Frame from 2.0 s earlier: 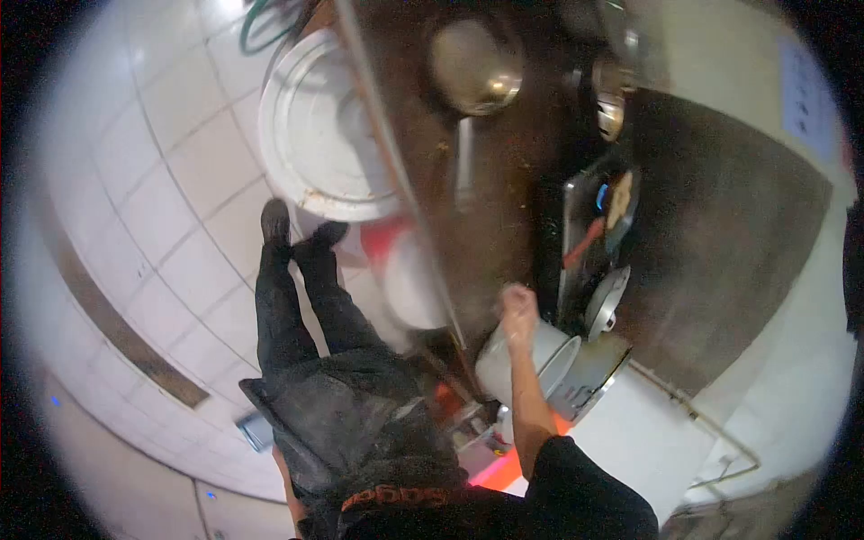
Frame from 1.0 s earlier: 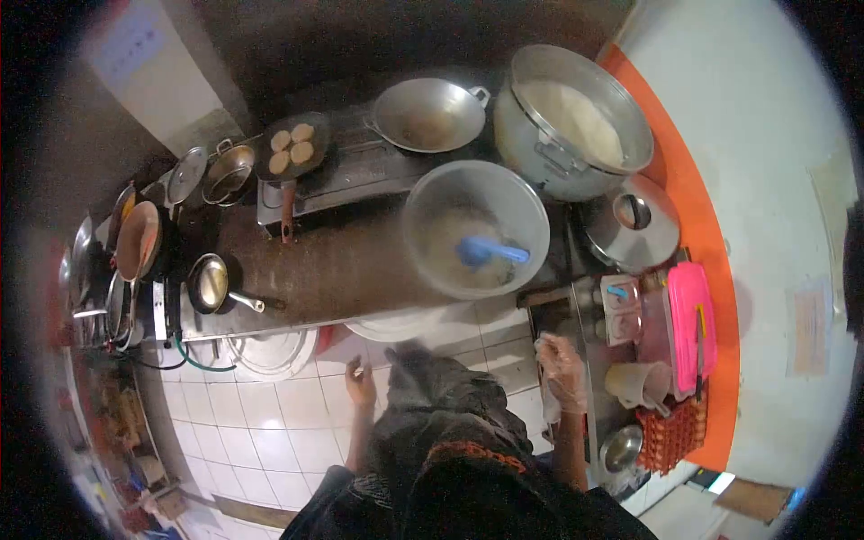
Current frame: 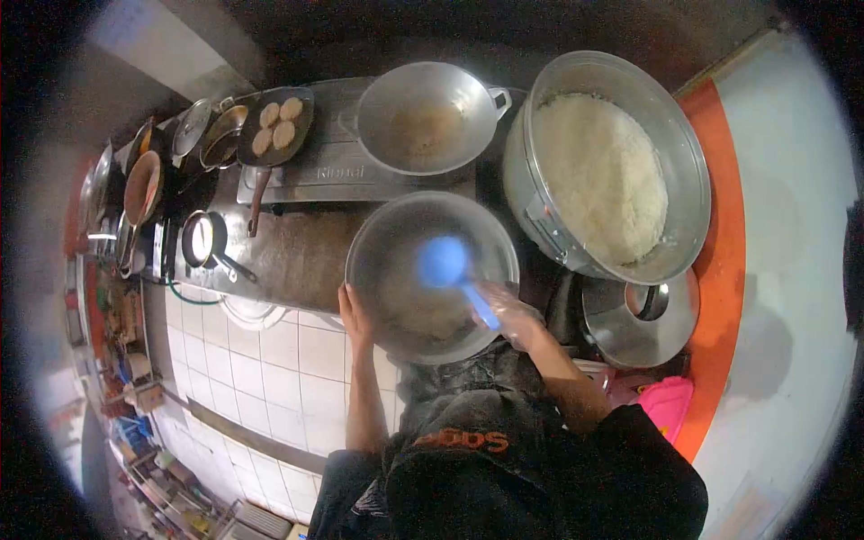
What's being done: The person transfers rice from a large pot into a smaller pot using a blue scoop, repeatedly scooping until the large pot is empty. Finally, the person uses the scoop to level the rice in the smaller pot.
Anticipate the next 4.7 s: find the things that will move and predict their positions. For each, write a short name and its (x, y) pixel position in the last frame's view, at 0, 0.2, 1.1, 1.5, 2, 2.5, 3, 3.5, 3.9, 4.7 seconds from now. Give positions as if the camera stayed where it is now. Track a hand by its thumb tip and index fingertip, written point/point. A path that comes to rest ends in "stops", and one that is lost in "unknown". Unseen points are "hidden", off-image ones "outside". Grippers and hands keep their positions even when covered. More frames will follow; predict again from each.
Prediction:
blue plastic scoop: (450, 269) (483, 270) (617, 152) (604, 192) (636, 229) (557, 279) (648, 175) (549, 163) (578, 227) (589, 249)
left hand: (348, 285)/(353, 279) (351, 291)/(362, 287) (375, 299)/(369, 294) (374, 297)/(369, 294) (374, 295)/(374, 290) (370, 298)/(375, 292) stops
right hand: (477, 289)/(472, 285) (504, 288)/(490, 298) (634, 164)/(642, 168) (624, 204)/(635, 207) (647, 231)/(644, 239) (543, 308)/(563, 281) (657, 205)/(660, 188) (579, 156)/(572, 153) (609, 223)/(602, 224) (605, 277)/(614, 238)

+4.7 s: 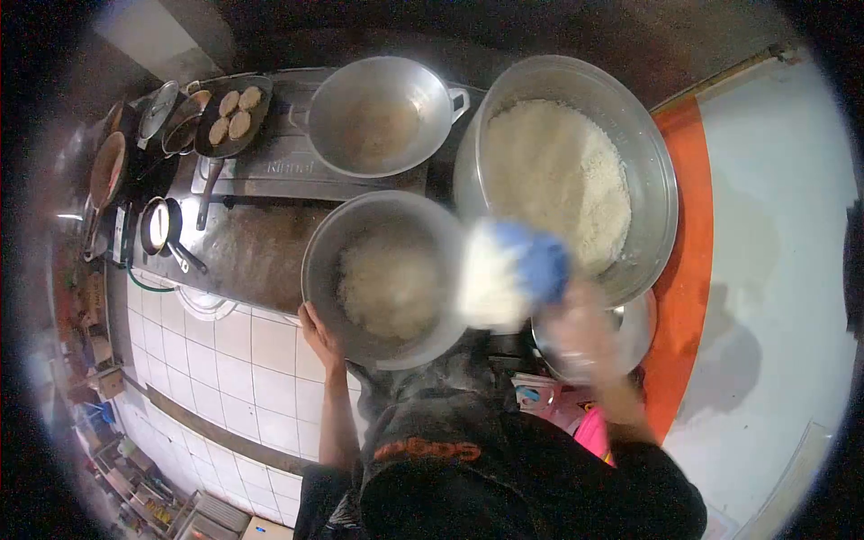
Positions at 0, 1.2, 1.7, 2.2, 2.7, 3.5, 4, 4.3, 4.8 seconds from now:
blue plastic scoop: (536, 267) (519, 150) (527, 191) (589, 232) (493, 252) (546, 168) (532, 210) (581, 234) (420, 287)
right hand: (546, 302)/(561, 260) (545, 153)/(545, 154) (557, 201)/(567, 201) (590, 258)/(584, 247) (513, 280)/(537, 240) (569, 177)/(572, 177) (566, 225)/(565, 226) (587, 262)/(598, 261) (453, 316)/(461, 276)

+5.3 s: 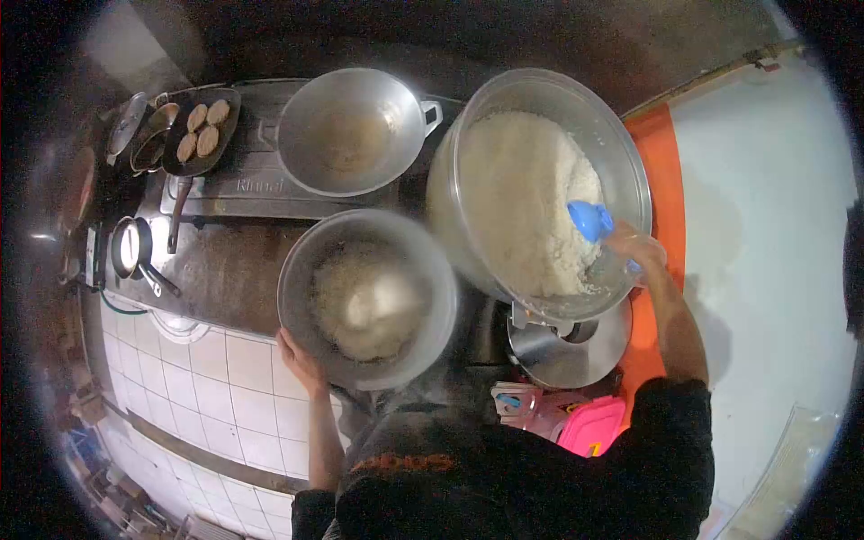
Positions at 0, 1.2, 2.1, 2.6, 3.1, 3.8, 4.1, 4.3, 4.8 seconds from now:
blue plastic scoop: (591, 221) (617, 256) (558, 198) (537, 224) (547, 261) (398, 294) (581, 178) (589, 158) (542, 166)
left hand: (285, 329)/(290, 320) (285, 331)/(294, 324) (291, 336)/(282, 323) (285, 332)/(282, 324) (284, 331)/(293, 326) (284, 331)/(295, 331) (284, 330)/(294, 324) (288, 332)/(292, 326) (302, 335)/(283, 324)
right hand: (603, 234)/(611, 233) (612, 282)/(606, 265) (577, 207)/(582, 211) (564, 248)/(569, 249) (554, 270)/(564, 266) (437, 325)/(446, 285) (581, 209)/(585, 204) (593, 170)/(599, 172) (560, 184)/(565, 183)

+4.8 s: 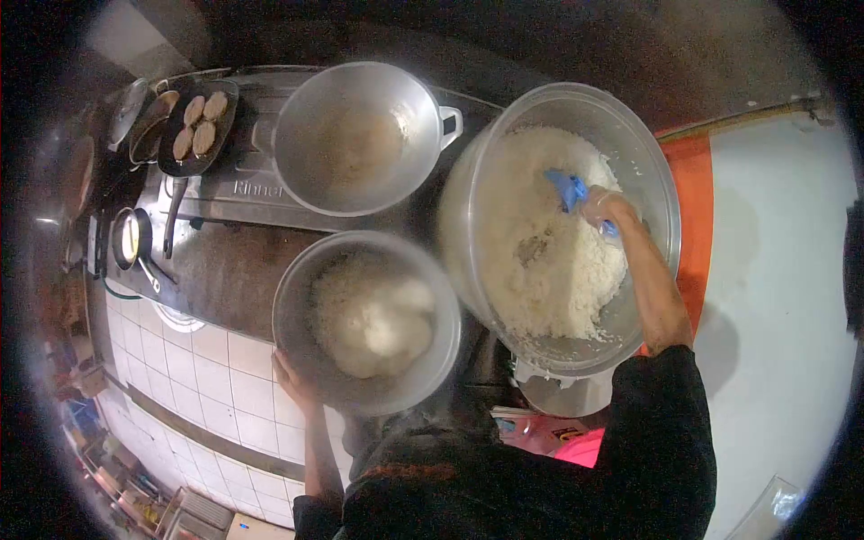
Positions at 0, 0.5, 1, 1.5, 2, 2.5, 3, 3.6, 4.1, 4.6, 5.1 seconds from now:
blue plastic scoop: (570, 190) (554, 293) (548, 360) (603, 244) (597, 225) (546, 265) (583, 352) (594, 236) (577, 374) (613, 277) (577, 299)
left hand: (298, 355)/(279, 342) (279, 353)/(288, 345) (277, 354)/(289, 345) (278, 356)/(291, 351) (284, 351)/(286, 340) (279, 354)/(287, 349) (278, 354)/(289, 346) (282, 353)/(287, 342) (285, 353)/(285, 339) (290, 353)/(284, 343) (280, 353)/(286, 345)
right hand: (586, 214)/(592, 212) (568, 308)/(578, 304) (542, 393)/(540, 369) (605, 280)/(613, 263) (617, 250)/(620, 252) (575, 287)/(575, 289) (586, 372)/(568, 351) (594, 274)/(612, 254) (620, 392)/(621, 368) (633, 288)/(638, 279) (605, 316)/(603, 311)

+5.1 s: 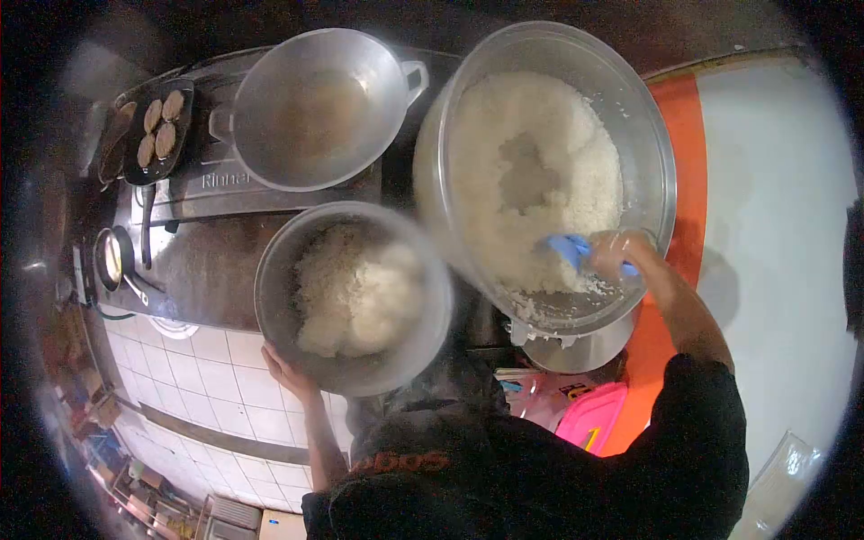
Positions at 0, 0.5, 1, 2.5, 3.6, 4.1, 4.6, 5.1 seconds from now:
blue plastic scoop: (572, 250) (586, 247) (398, 347) (545, 228) (563, 156) (515, 227) (568, 238) (388, 325)
right hand: (603, 266)/(601, 262) (614, 259)/(608, 255) (451, 362)/(456, 334) (573, 246)/(574, 242) (573, 171)/(578, 161) (553, 246)/(555, 243) (579, 273)/(588, 269) (445, 346)/(459, 312)

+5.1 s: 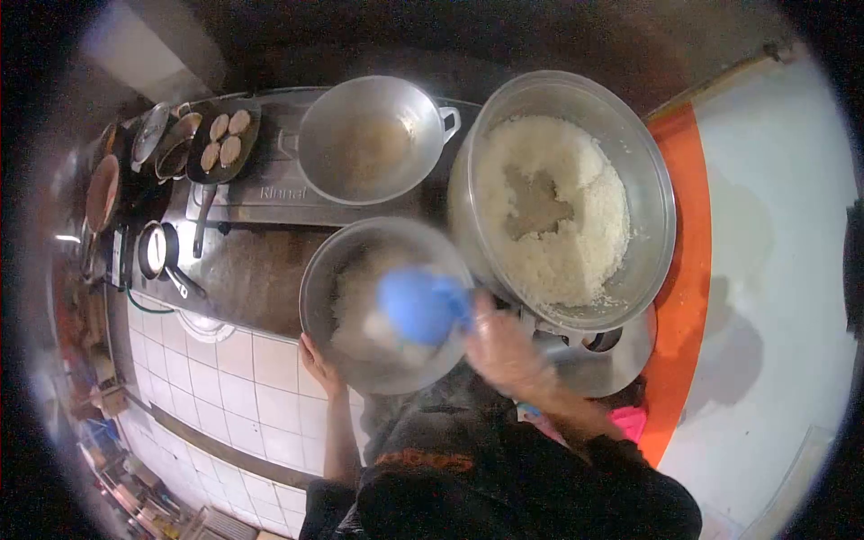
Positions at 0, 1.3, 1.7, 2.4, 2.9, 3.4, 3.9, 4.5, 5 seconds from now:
blue plastic scoop: (423, 305) (515, 231) (545, 259) (441, 279) (571, 131) (520, 140) (516, 182) (567, 269) (476, 270)
left hand: (308, 337)/(312, 325) (322, 338)/(305, 327) (320, 339)/(309, 332) (312, 341)/(309, 330) (321, 336)/(315, 331) (325, 338)/(306, 329) (328, 340)/(303, 328) (326, 338)/(302, 327) (314, 338)/(307, 328)
right hand: (469, 325)/(482, 298) (543, 249)/(544, 246) (564, 278)/(567, 282) (486, 310)/(498, 262) (584, 145)/(584, 142) (544, 147)/(546, 144) (525, 179)/(529, 181) (594, 291)/(582, 289) (498, 305)/(516, 266)

